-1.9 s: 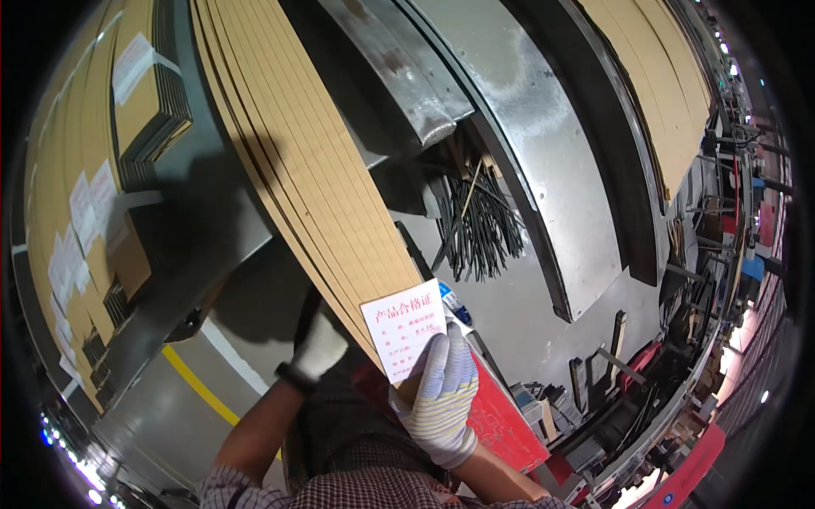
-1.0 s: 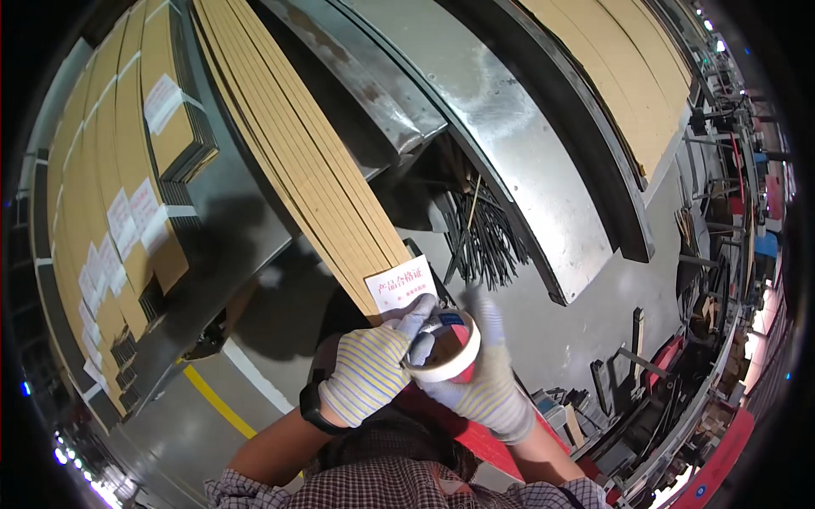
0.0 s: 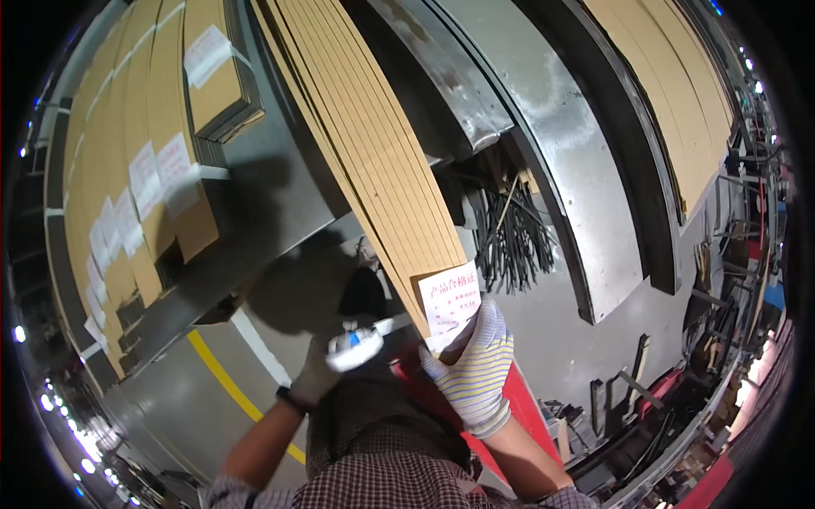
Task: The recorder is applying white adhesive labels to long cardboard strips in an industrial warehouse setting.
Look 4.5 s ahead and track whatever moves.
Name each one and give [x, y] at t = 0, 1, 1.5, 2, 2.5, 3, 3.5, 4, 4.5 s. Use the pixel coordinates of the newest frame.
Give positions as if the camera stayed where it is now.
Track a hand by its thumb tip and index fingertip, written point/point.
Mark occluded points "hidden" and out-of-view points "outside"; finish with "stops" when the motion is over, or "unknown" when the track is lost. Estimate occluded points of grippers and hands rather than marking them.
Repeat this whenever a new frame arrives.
bundle of long cardboard strips: [363, 140] [344, 137] [374, 184] [388, 230] [409, 235] [406, 239] [388, 234] [399, 235] [397, 237]
roll of white tape: [354, 347] [439, 237] [439, 237] [439, 237] [517, 247] [469, 255] [469, 255] [320, 303] [410, 309]
white paper label with red print: [452, 305] [469, 363] [469, 442] [467, 467] [448, 471] hidden hidden hidden [481, 456]
left hand: [343, 323]/[366, 321] [432, 303]/[392, 259] [413, 293]/[396, 259] [417, 332]/[391, 294] [358, 405]/[350, 403] [363, 399]/[355, 396] [382, 299]/[388, 283] [340, 307]/[351, 294] [425, 310]/[402, 272]
right hand: [421, 353]/[483, 298] [442, 287]/[433, 246] [429, 294]/[434, 256] [439, 330]/[456, 270] [511, 276]/[506, 234] [420, 385]/[484, 336] [386, 347]/[456, 286] [402, 338]/[468, 282] [416, 361]/[409, 338]

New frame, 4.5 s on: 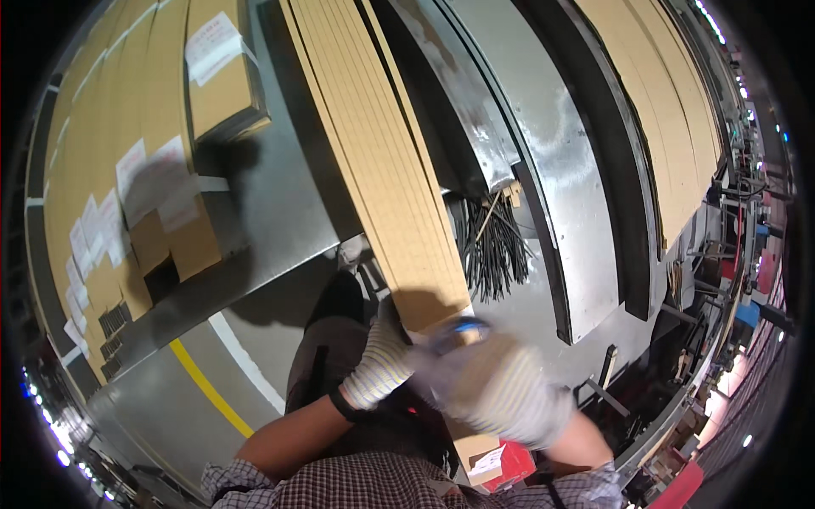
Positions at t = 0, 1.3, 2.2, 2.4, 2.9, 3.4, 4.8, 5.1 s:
bundle of long cardboard strips: [418, 261] [407, 300] [417, 336] [407, 328] [423, 339] [417, 343] [310, 470] [334, 460]
roll of white tape: [452, 346] [402, 369] [384, 359] [427, 321] [510, 241] [664, 103] stops
left hand: [439, 333]/[415, 293] [374, 416]/[362, 415] [378, 353]/[375, 335] [389, 312]/[406, 276] [422, 317]/[463, 302] [411, 341]/[457, 320] [305, 468]/[304, 453] [321, 469]/[326, 450]
right hand: [434, 382]/[430, 362] [412, 436]/[357, 414] [388, 335]/[448, 275] [365, 365]/[394, 327] [483, 277]/[486, 240] [549, 289]/[565, 226] [316, 455]/[321, 441] [342, 440]/[340, 422]

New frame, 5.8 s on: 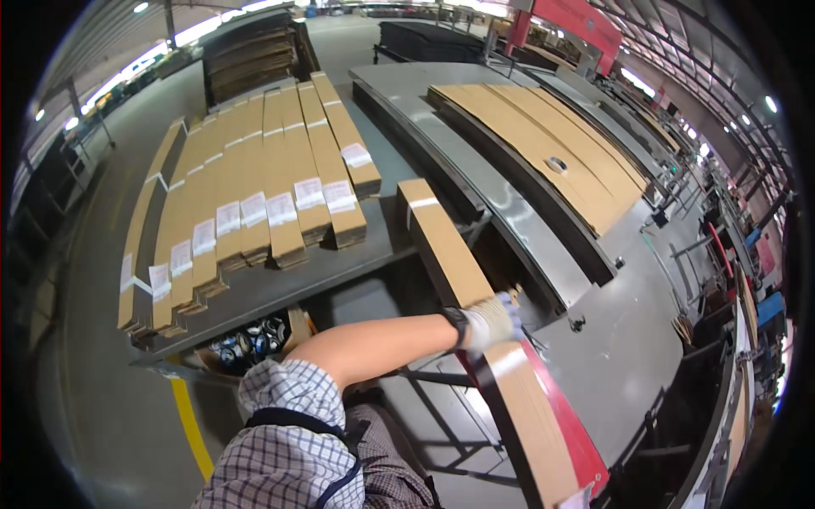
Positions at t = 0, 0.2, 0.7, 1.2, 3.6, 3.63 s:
bundle of long cardboard strips: [503, 356] [452, 234] [372, 116] [363, 109] [258, 135] [259, 140]
white paper label with red print: [577, 500] [532, 394] [424, 197] [396, 158] [298, 227] [298, 230]
left hand: [483, 348]/[514, 337] [431, 278]/[431, 239] [341, 135]/[323, 127] [267, 270]/[252, 267] [144, 275]/[151, 281] [143, 276]/[150, 281]
right hand: outside [560, 421]/[553, 407] [440, 215]/[438, 207] [407, 166]/[406, 165] [282, 191]/[293, 189] [283, 191]/[295, 191]

